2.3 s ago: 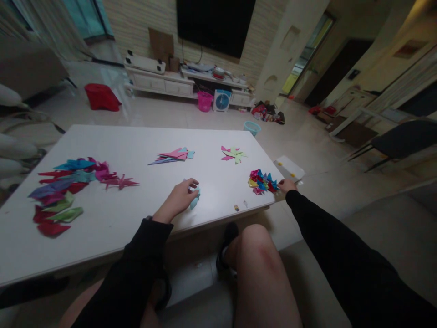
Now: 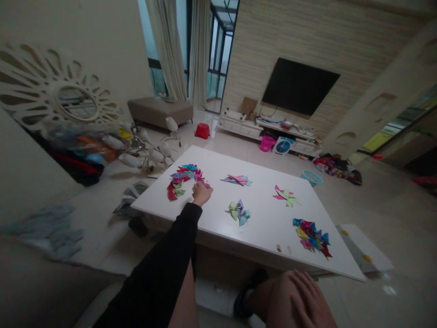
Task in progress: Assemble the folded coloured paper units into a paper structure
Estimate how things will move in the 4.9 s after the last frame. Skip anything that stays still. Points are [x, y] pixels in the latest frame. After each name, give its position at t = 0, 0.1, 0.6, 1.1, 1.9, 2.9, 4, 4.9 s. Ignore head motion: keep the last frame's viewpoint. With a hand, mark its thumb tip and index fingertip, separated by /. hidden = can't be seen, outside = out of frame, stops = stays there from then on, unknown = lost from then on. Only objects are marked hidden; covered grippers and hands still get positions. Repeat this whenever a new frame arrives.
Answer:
green folded paper unit: [179, 192] [179, 192] [182, 193] [284, 243] [292, 237] [264, 209] [260, 205] [260, 207]
left hand: [208, 190]/[200, 185] [200, 194]/[193, 189] [198, 199]/[195, 194] [279, 268]/[284, 267] [281, 242]/[287, 246] [263, 207]/[261, 209] [266, 208]/[262, 208] [269, 211]/[265, 210]
right hand: [293, 298]/[288, 279] [295, 310]/[290, 286] [288, 296]/[284, 277] [308, 279]/[301, 272] [299, 247]/[298, 239] [264, 211]/[265, 208] [264, 211]/[262, 208] [265, 211]/[263, 213]

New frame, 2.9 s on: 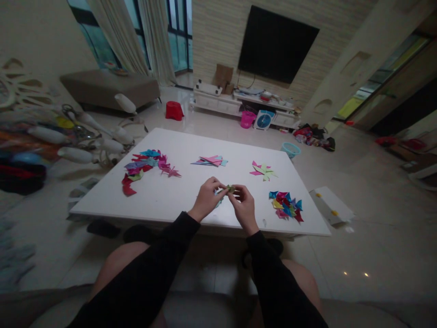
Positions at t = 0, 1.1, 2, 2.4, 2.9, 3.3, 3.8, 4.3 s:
green folded paper unit: [230, 190] [226, 186] [226, 188] [227, 193] [229, 189] [230, 195] [228, 197] [231, 199]
left hand: [228, 188]/[227, 191] [231, 189]/[228, 189] [233, 191]/[231, 191] [234, 195]/[230, 194] [228, 195]/[228, 193] [227, 196]/[226, 192] [225, 199]/[228, 192] [228, 202]/[233, 193]
right hand: [229, 193]/[231, 188] [229, 193]/[228, 189] [231, 192]/[230, 194] [231, 193]/[230, 195] [227, 195]/[232, 188] [227, 198]/[232, 189] [227, 200]/[226, 198] [229, 203]/[228, 202]

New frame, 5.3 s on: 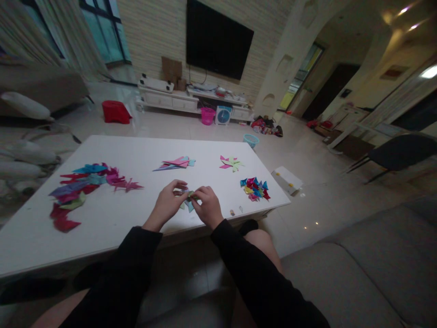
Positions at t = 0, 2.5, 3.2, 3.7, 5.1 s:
red folded paper unit: [66, 224] hidden [183, 180] [186, 192] [189, 187]
left hand: [191, 193]/[188, 187] [158, 182]/[149, 163] [186, 178]/[187, 177] [187, 191]/[188, 183] [191, 188]/[189, 183]

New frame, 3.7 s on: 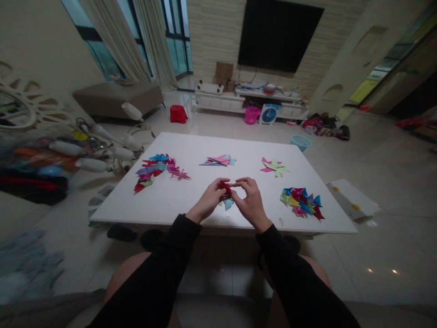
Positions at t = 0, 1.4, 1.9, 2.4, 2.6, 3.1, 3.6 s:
red folded paper unit: [226, 190] [232, 185] [232, 184] [233, 183] [236, 185] [285, 205] hidden
left hand: [229, 189]/[230, 181] [234, 188]/[231, 182] [233, 185]/[228, 180] [233, 185]/[228, 181] [233, 186]/[228, 182] [226, 183]/[224, 181] [222, 177]/[223, 178]
right hand: [234, 190]/[231, 186] [235, 186]/[235, 189] [234, 186]/[234, 189] [233, 187]/[232, 189] [237, 187]/[236, 189] [286, 204]/[287, 208] [258, 199]/[259, 184]

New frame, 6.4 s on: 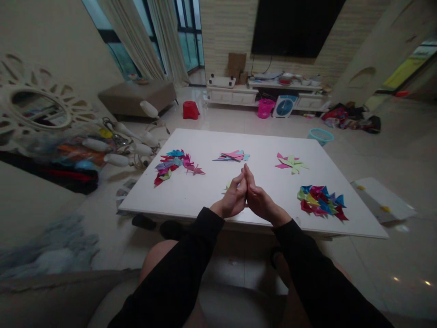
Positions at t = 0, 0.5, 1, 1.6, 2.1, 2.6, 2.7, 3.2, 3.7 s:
magenta folded paper unit: hidden hidden hidden [162, 170] [170, 176] [217, 175] [229, 175] [245, 172] [250, 177]
lavender folded paper unit: [163, 166] [163, 166] [163, 166] [163, 166] [164, 179] [169, 188] stops
left hand: [243, 171]/[253, 166] [259, 184]/[259, 168] [237, 173]/[240, 156] [200, 167]/[186, 146] [197, 164]/[186, 150] [206, 166]/[201, 156] [208, 165]/[204, 159] [244, 172]/[244, 168] [251, 177]/[252, 173]

